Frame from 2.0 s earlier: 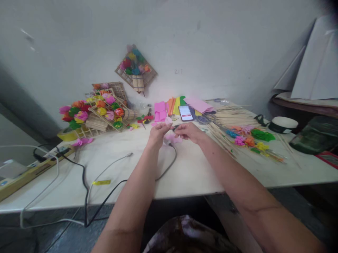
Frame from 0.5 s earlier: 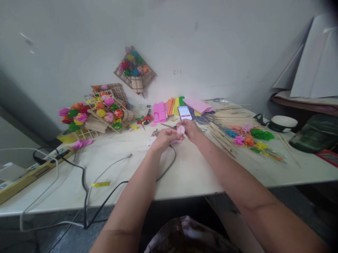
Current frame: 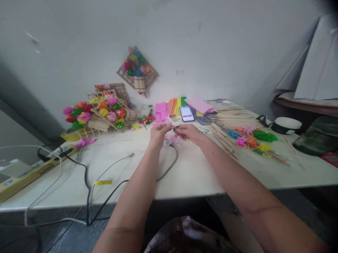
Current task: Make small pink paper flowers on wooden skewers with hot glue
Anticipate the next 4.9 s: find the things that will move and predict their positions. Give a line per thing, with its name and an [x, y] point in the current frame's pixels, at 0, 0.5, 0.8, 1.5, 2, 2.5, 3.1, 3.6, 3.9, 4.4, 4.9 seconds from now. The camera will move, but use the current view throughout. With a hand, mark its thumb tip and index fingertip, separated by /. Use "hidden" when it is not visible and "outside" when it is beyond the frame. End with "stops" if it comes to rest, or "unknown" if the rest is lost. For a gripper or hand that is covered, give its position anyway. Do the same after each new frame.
pink paper flower on a wooden skewer: [169, 122] [170, 123] [170, 122] [163, 122] [163, 122] [163, 122] [163, 122] [157, 119] [148, 118] [146, 117] [136, 117]
left hand: [171, 125]/[169, 125] [173, 126]/[172, 126] [172, 125]/[171, 125] [166, 123]/[166, 123] [166, 123]/[166, 123] [166, 124]/[166, 123] [166, 123]/[165, 123] [160, 120]/[159, 121] [152, 119]/[151, 119] [150, 117]/[149, 118] [141, 117]/[140, 118]
right hand: [175, 130]/[176, 132] [173, 134]/[174, 136] [172, 135]/[174, 136] [173, 136]/[174, 136] [173, 136]/[174, 136] [172, 137]/[173, 137] [172, 137]/[172, 138] [171, 133]/[173, 136] [164, 140]/[165, 136] [157, 145]/[160, 138] [162, 138]/[164, 132]

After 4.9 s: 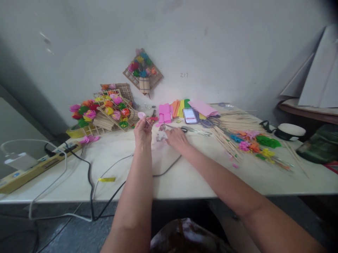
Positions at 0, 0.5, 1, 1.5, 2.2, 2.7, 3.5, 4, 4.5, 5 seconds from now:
pink paper flower on a wooden skewer: [142, 117] [158, 121] [162, 123] stops
white hot glue gun: [163, 135] [188, 116] [187, 123] stops
left hand: [146, 117]/[145, 118] [161, 123]/[159, 124] [165, 125]/[164, 126] stops
right hand: [165, 139]/[167, 133] [181, 124]/[181, 124] [183, 125]/[179, 130] [182, 125]/[178, 131] [184, 123]/[181, 132] [181, 124]/[184, 134] stops

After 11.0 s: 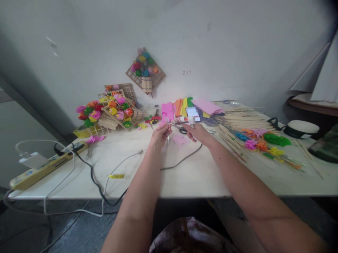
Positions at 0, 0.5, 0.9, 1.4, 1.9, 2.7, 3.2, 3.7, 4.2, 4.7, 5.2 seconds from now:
pink paper flower on a wooden skewer: [166, 122] [168, 122] [167, 122] [160, 112] [171, 115] [175, 122] [177, 123] [179, 124] [180, 125] [184, 126] [185, 127]
white hot glue gun: [188, 122] [191, 120] [191, 119] [172, 132] [164, 135] stops
pink paper petal: hidden hidden hidden hidden hidden [186, 136] [188, 137] [190, 134] [192, 125] [188, 125] [186, 126]
left hand: [168, 126]/[168, 125] [169, 127]/[169, 125] [168, 127]/[167, 125] [160, 119]/[159, 115] [172, 121]/[170, 119] [177, 127]/[176, 126] [178, 128]/[177, 127] [180, 130]/[180, 129] [179, 131]/[180, 130] [183, 131]/[183, 130] [184, 131]/[184, 131]
right hand: [183, 124]/[188, 135] [184, 123]/[188, 131] [185, 123]/[187, 130] [174, 137]/[173, 131] [164, 146]/[167, 141] [186, 142]/[188, 139] [188, 137]/[189, 135] [189, 132]/[190, 130] [192, 124]/[192, 123] [189, 122]/[189, 120] [187, 123]/[186, 121]

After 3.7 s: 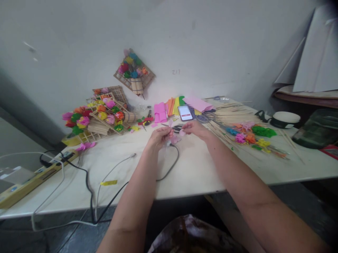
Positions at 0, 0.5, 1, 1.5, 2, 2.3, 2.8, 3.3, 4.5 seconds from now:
pink paper petal: [182, 133] [182, 124] [179, 124] [177, 125] [177, 126] [176, 125] hidden hidden hidden
left hand: [171, 130]/[171, 129] [171, 131]/[172, 129] [174, 131]/[175, 130] [175, 131]/[176, 131] [175, 131]/[176, 131] [174, 131]/[175, 130] [177, 132]/[177, 131] stops
right hand: [181, 131]/[182, 129] [182, 123]/[183, 122] [180, 121]/[180, 120] [178, 122]/[177, 120] [177, 123]/[176, 117] [177, 120]/[176, 122] [174, 123]/[177, 127] [176, 123]/[177, 126] [183, 115]/[178, 123]

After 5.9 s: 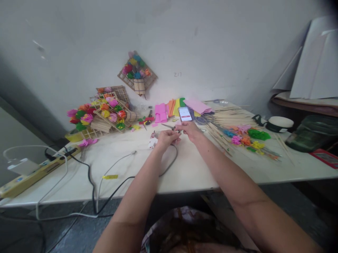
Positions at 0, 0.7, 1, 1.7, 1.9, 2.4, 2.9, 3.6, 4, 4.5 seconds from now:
right hand: [175, 125]/[178, 127] [177, 125]/[178, 127] [177, 126]/[178, 128] [179, 122]/[180, 126] [180, 121]/[181, 126] [180, 122]/[181, 126] [180, 121]/[182, 126] [180, 121]/[180, 126] [178, 123]/[177, 127] [181, 119]/[177, 124]

